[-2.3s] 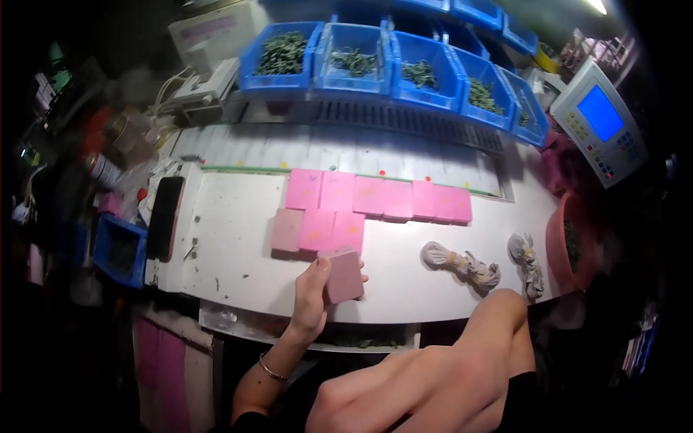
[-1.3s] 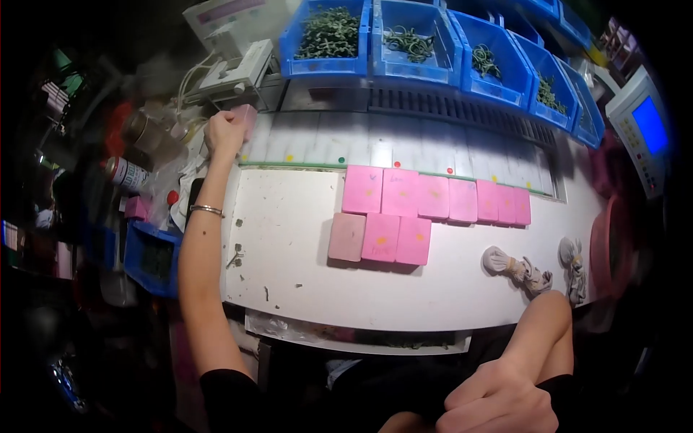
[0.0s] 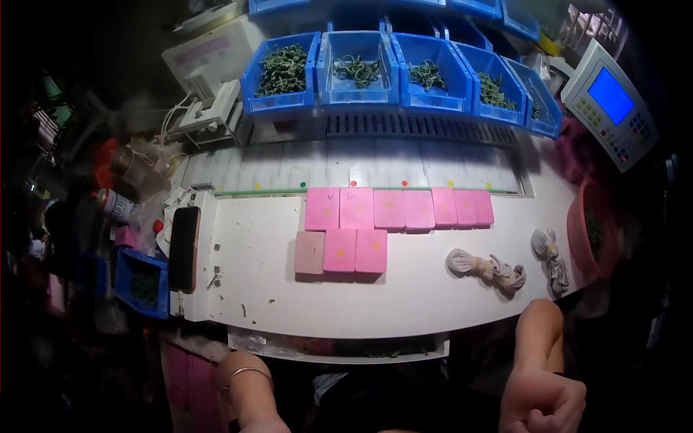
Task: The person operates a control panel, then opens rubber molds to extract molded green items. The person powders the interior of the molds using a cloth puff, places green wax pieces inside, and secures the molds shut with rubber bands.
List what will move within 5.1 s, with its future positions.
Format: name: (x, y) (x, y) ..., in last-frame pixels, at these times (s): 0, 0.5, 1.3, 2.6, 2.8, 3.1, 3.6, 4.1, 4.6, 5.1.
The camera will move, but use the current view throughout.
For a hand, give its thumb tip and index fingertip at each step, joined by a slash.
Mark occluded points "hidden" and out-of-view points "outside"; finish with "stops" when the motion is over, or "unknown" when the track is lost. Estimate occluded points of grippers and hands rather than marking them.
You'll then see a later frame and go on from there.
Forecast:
bright pink rubber mold: (371, 250) (371, 250) (373, 252) (434, 261) (415, 261) (417, 267) (415, 262) (402, 256) (408, 259) (396, 255)
green wax ring: hidden hidden hidden hidden (418, 266) (419, 274) (421, 287) (409, 272) (416, 276) (417, 275)

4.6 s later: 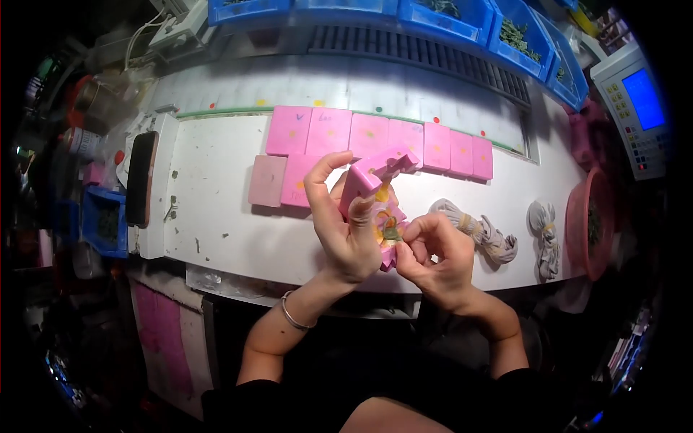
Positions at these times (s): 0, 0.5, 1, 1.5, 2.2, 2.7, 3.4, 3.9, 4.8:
bright pink rubber mold: (379, 206) (366, 197) (381, 199) (399, 212) (422, 228) (407, 242) (407, 246) (406, 232) (420, 282)
green wax ring: (389, 229) (391, 228) (391, 223) (400, 241) (429, 221) (409, 228) (408, 223) (398, 223) (447, 261)
left hand: (363, 196)/(343, 152) (310, 173)/(369, 165) (354, 182)/(338, 147) (371, 200)/(367, 157) (401, 207)/(419, 193) (390, 187)/(424, 212) (395, 186)/(416, 218) (379, 175)/(413, 200) (432, 262)/(455, 234)
right hand: (391, 247)/(406, 234) (390, 248)/(410, 237) (408, 229)/(409, 202) (414, 244)/(410, 232) (438, 257)/(442, 231) (432, 235)/(434, 207) (424, 213)/(432, 208) (407, 229)/(419, 212) (455, 273)/(474, 253)

